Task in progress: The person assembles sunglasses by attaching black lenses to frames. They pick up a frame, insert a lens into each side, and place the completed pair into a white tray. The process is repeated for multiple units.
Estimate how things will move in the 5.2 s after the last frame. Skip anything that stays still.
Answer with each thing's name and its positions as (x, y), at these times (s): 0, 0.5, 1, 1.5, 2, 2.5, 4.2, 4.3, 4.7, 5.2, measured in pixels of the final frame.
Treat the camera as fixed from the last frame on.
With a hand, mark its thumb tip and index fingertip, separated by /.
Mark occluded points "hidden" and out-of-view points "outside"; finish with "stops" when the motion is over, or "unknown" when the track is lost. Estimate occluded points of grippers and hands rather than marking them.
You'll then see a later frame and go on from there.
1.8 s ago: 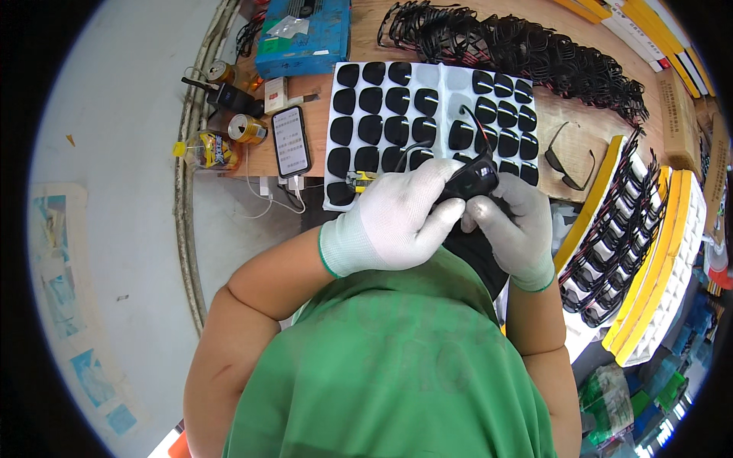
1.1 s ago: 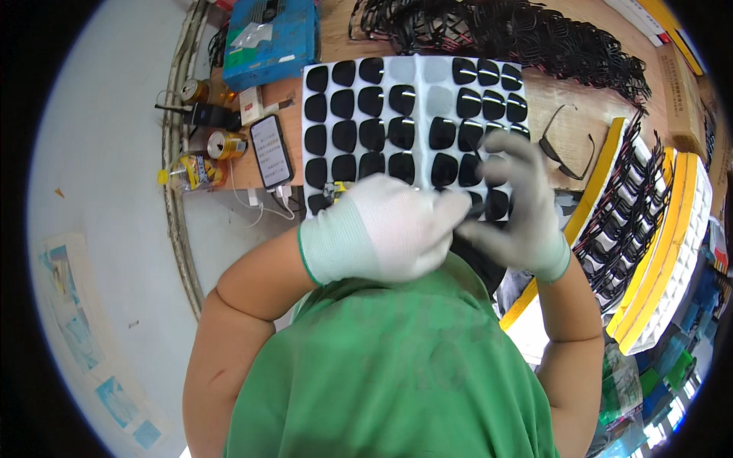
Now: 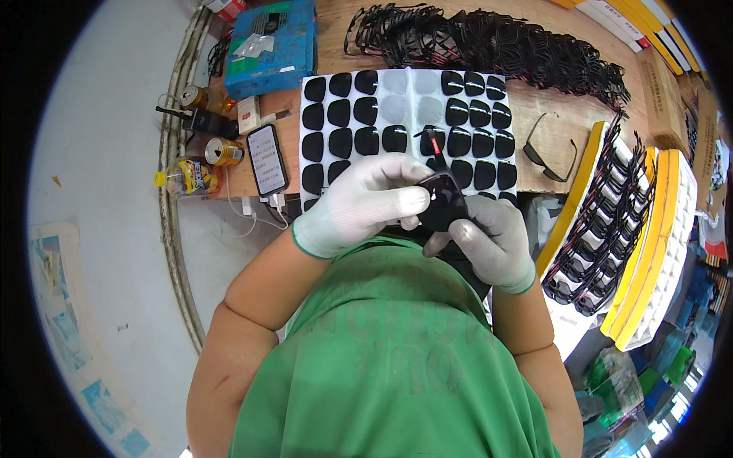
black sunglasses with red temple marks: (444, 197) (442, 198) (465, 176) (472, 177) (536, 160) (544, 161) stops
black sunglasses frame with red temple marks: hidden hidden hidden hidden hidden (353, 51) (376, 232) (375, 232) (418, 191) (446, 243)
black lens: (439, 197) (439, 203) (463, 179) (470, 180) hidden hidden hidden hidden hidden hidden
black lens: (431, 142) (431, 142) (431, 142) (431, 142) (431, 142) (431, 142) (421, 228) (418, 230) (431, 191) (446, 248)
left hand: (424, 196)/(434, 186) (427, 202)/(430, 203) (447, 199)/(446, 202) (448, 188)/(447, 177) (366, 35)/(362, 39) (354, 40)/(350, 43) (358, 246)/(354, 227) (357, 249)/(354, 231) (400, 205)/(406, 188) (426, 269)/(433, 261)
right hand: (452, 222)/(443, 226) (448, 222)/(439, 225) (461, 203)/(461, 200) (478, 196)/(470, 172) (539, 176)/(537, 163) (470, 163)/(468, 147) (420, 237)/(430, 208) (418, 240)/(427, 210) (438, 206)/(447, 177) (467, 246)/(460, 248)

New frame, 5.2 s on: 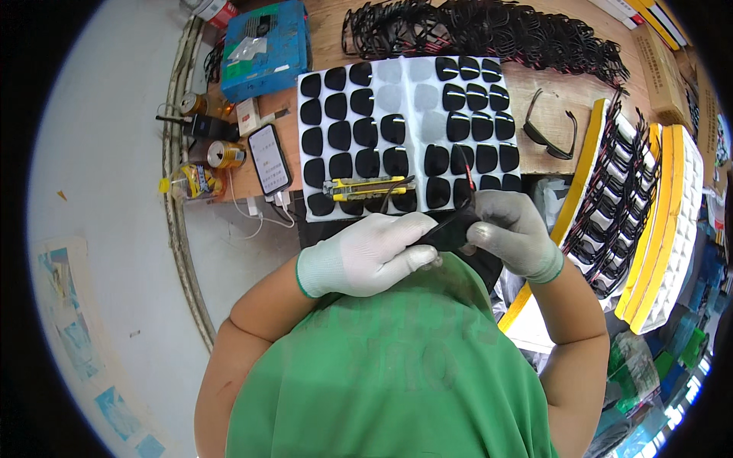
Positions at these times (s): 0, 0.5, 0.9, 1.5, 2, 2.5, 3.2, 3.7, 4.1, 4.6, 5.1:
black sunglasses with red temple marks: (546, 141) (546, 141) (546, 141) (546, 141) (546, 141) (546, 141) (546, 141) (546, 141) (546, 141) (533, 140) (535, 284)
black sunglasses: (545, 144) (545, 144) (545, 144) (545, 144) (545, 144) (545, 144) (545, 144) (545, 144) (545, 144) (529, 142) (534, 288)
black sunglasses frame with red temple marks: (449, 227) (437, 194) (432, 187) (455, 198) (478, 208) (455, 189) (449, 198) (473, 204) (461, 224) (536, 137) (534, 280)
black lens: (449, 232) (438, 197) (435, 191) (455, 201) (472, 216) hidden hidden hidden hidden hidden hidden
black lens: (393, 128) (393, 128) (393, 128) (393, 128) (393, 127) (440, 197) (447, 203) (469, 208) (457, 228) hidden hidden
left hand: (430, 254)/(437, 246) (419, 214)/(421, 206) (413, 208)/(422, 191) (422, 226)/(435, 194) (398, 132)/(377, 116) (426, 190)/(421, 178) (432, 214)/(429, 208) (453, 227)/(450, 228) (446, 230)/(442, 213) (439, 217)/(456, 190) (458, 241)/(475, 223)
right hand: (470, 229)/(463, 231) (454, 190)/(446, 209) (439, 212)/(440, 208) (445, 218)/(472, 156) (477, 231)/(475, 179) (449, 226)/(447, 201) (460, 219)/(451, 224) (460, 234)/(472, 224) (464, 232)/(454, 205) (537, 147)/(539, 138) (542, 291)/(548, 280)

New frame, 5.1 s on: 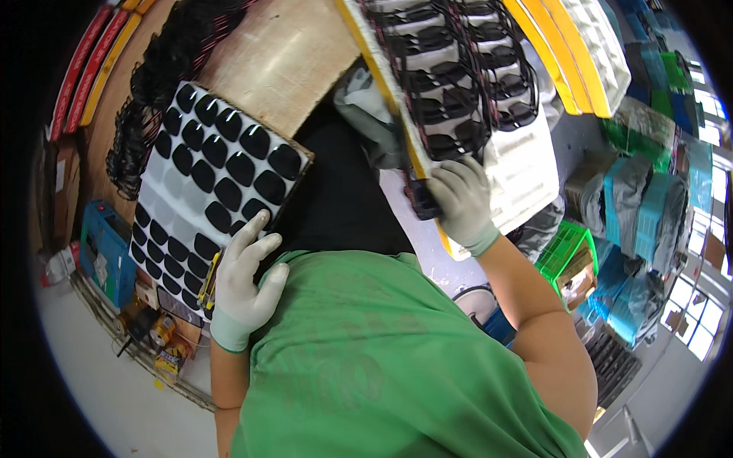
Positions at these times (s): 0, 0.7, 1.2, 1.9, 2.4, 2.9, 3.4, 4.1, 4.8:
black sunglasses with red temple marks: (421, 197) (449, 173) (456, 170) hidden hidden hidden hidden hidden hidden
black sunglasses: (421, 203) (447, 178) (455, 176) hidden hidden hidden hidden hidden hidden
black sunglasses frame with red temple marks: (419, 191) (449, 169) (453, 165) hidden hidden hidden hidden hidden hidden
black sunglasses frame: hidden hidden hidden (121, 175) (121, 191) (215, 313) (208, 315) (232, 340) (217, 287)
black lens: (187, 97) (187, 97) (187, 97) (187, 97) (184, 136) (271, 258) (228, 286) (245, 328) (231, 272)
left hand: (276, 270)/(273, 240) (298, 279)/(295, 251) (284, 288)/(277, 264) (106, 184)/(106, 178) (110, 192)/(111, 194) (224, 326)/(216, 314) (218, 337)/(222, 322) (241, 366)/(245, 351) (215, 320)/(215, 307)
right hand: (438, 193)/(431, 179) (459, 177)/(454, 164) (472, 168)/(457, 145) (175, 148)/(171, 125) (163, 163)/(162, 147) (269, 274)/(266, 260) (217, 312)/(198, 290) (233, 331)/(244, 322) (226, 277)/(240, 276)

